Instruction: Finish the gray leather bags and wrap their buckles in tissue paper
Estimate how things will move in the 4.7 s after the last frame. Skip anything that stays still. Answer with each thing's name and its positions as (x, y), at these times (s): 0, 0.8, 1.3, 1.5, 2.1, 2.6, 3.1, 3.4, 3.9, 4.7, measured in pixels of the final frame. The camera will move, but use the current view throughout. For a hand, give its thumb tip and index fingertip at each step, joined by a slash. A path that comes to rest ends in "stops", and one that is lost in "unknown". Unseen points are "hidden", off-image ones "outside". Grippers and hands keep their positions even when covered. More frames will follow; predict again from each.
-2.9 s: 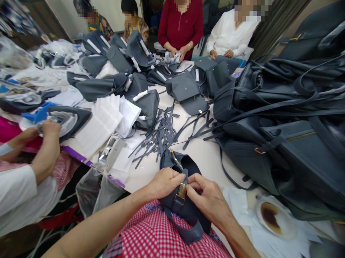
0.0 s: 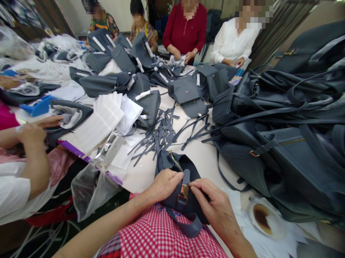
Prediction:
gray leather bag with gold buckle: (182, 192) (182, 191) (181, 191) (182, 190) (183, 190) (189, 183) (198, 155) (184, 158) (171, 176) (175, 170)
left hand: (183, 174)/(175, 186) (182, 182)/(177, 192) (183, 180)/(175, 188) (184, 180)/(174, 188) (185, 181)/(175, 188) (190, 157)/(190, 158) (184, 179)/(176, 150) (172, 142)/(175, 144) (174, 148)/(170, 149) (162, 173)/(168, 174)
right hand: (195, 189)/(189, 192) (201, 179)/(201, 186) (192, 188)/(191, 197) (192, 187)/(192, 195) (217, 182)/(221, 192) (203, 181)/(198, 183) (211, 152)/(213, 143) (219, 140)/(203, 137) (184, 189)/(184, 194) (181, 189)/(179, 185)

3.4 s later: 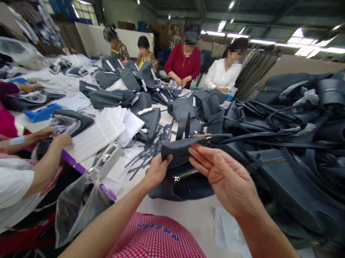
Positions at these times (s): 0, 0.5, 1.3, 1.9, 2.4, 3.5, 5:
gray leather bag with gold buckle: (184, 171) (170, 191) (174, 184) (172, 189) (172, 189) (167, 186) (173, 186)
left hand: (173, 156)/(175, 158) (173, 162)/(169, 163) (162, 186)/(168, 187) (172, 203)/(173, 201) (172, 197)/(169, 200) (134, 166)/(138, 159) (204, 200)/(200, 209)
right hand: (213, 154)/(201, 151) (183, 204)/(182, 210) (179, 205)/(177, 201) (174, 191)/(175, 191) (176, 191)/(175, 190) (174, 200)/(170, 197) (214, 205)/(208, 200)

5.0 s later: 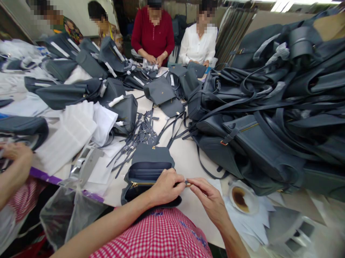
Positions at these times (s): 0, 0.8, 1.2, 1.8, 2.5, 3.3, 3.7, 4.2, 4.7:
gray leather bag with gold buckle: (151, 178) (150, 179) (149, 179) (148, 179) (154, 173) (156, 189) (157, 194) (156, 198) (148, 198)
left hand: (184, 183)/(180, 193) (184, 188)/(180, 197) (182, 185)/(179, 195) (180, 191)/(177, 201) (133, 168)/(141, 167) (155, 157)/(162, 145) (158, 158)/(164, 154) (152, 164)/(157, 161) (153, 173)/(158, 168)
right hand: (192, 186)/(188, 182) (193, 191)/(191, 196) (192, 190)/(186, 191) (196, 203)/(192, 193) (174, 162)/(171, 157) (179, 190)/(169, 179) (187, 205)/(174, 193) (187, 187)/(179, 178) (156, 166)/(160, 172)

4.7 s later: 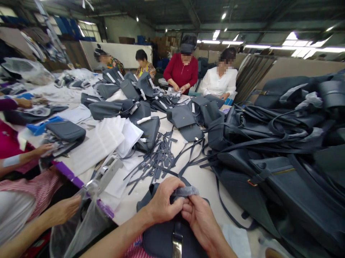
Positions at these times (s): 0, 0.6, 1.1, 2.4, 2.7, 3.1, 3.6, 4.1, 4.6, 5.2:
gray leather bag with gold buckle: (172, 226) (178, 221) (179, 220) (153, 199) (155, 195) (169, 187) (171, 221) (181, 231) (184, 231) (185, 231)
gray leather tag strap with gold eyelet: hidden hidden hidden hidden hidden (172, 137) (171, 204) (189, 217) (187, 221) (186, 227)
left hand: (178, 198)/(185, 194) (182, 190)/(184, 189) (171, 183)/(177, 170) (178, 198)/(174, 205) (175, 194)/(170, 200) (166, 180)/(167, 184) (164, 185)/(167, 180) (181, 211)/(189, 205) (186, 220)/(179, 211) (187, 232)/(181, 224)
right hand: (183, 192)/(183, 199) (177, 208)/(172, 212) (172, 211)/(163, 205) unknown

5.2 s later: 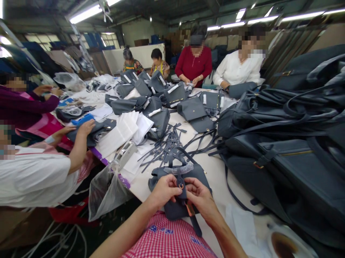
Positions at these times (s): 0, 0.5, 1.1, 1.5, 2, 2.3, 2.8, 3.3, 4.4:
gray leather tag strap with gold eyelet: (181, 188) (183, 185) (182, 187) (179, 185) (176, 185) (175, 185) (178, 189) (177, 202) (175, 193)
left hand: (182, 192)/(178, 186) (179, 188)/(179, 187) (183, 195)/(180, 188) (180, 190)/(178, 186) (182, 191)/(178, 186) (182, 196)/(177, 188) (173, 182)/(175, 184) (181, 178)/(176, 175) (187, 194)/(186, 194)
right hand: (181, 189)/(184, 183) (186, 186)/(190, 183) (183, 194)/(187, 186) (183, 189)/(186, 187) (180, 192)/(183, 190) (180, 192)/(185, 189) (180, 204)/(183, 204) (184, 222)/(189, 218) (247, 221)/(238, 218)

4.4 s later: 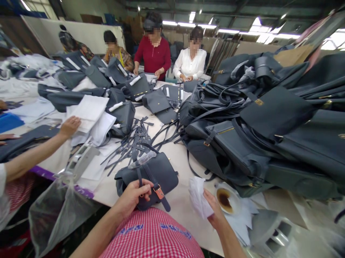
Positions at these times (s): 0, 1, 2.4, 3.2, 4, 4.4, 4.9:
gray leather bag with gold buckle: (148, 181) (146, 180) (145, 183) (141, 185) stops
gray leather tag strap with gold eyelet: (142, 189) (146, 189) (141, 187) (140, 200) (143, 200) (140, 201) (146, 201)
white tissue paper sheet: (200, 197) (164, 201) (153, 207) (148, 204) (131, 210) (132, 208) (134, 211)
left hand: (153, 186)/(153, 186) (160, 187)/(152, 192) (154, 194)/(147, 195) (141, 189)/(138, 192) (141, 192)/(139, 192) (136, 194)/(131, 185) (128, 183)/(138, 188)
right hand: (202, 191)/(196, 191) (215, 196)/(217, 195) (200, 181)/(199, 178) (149, 189)/(152, 183) (141, 185)/(139, 187) (138, 192)/(140, 185) (142, 191)/(141, 182)

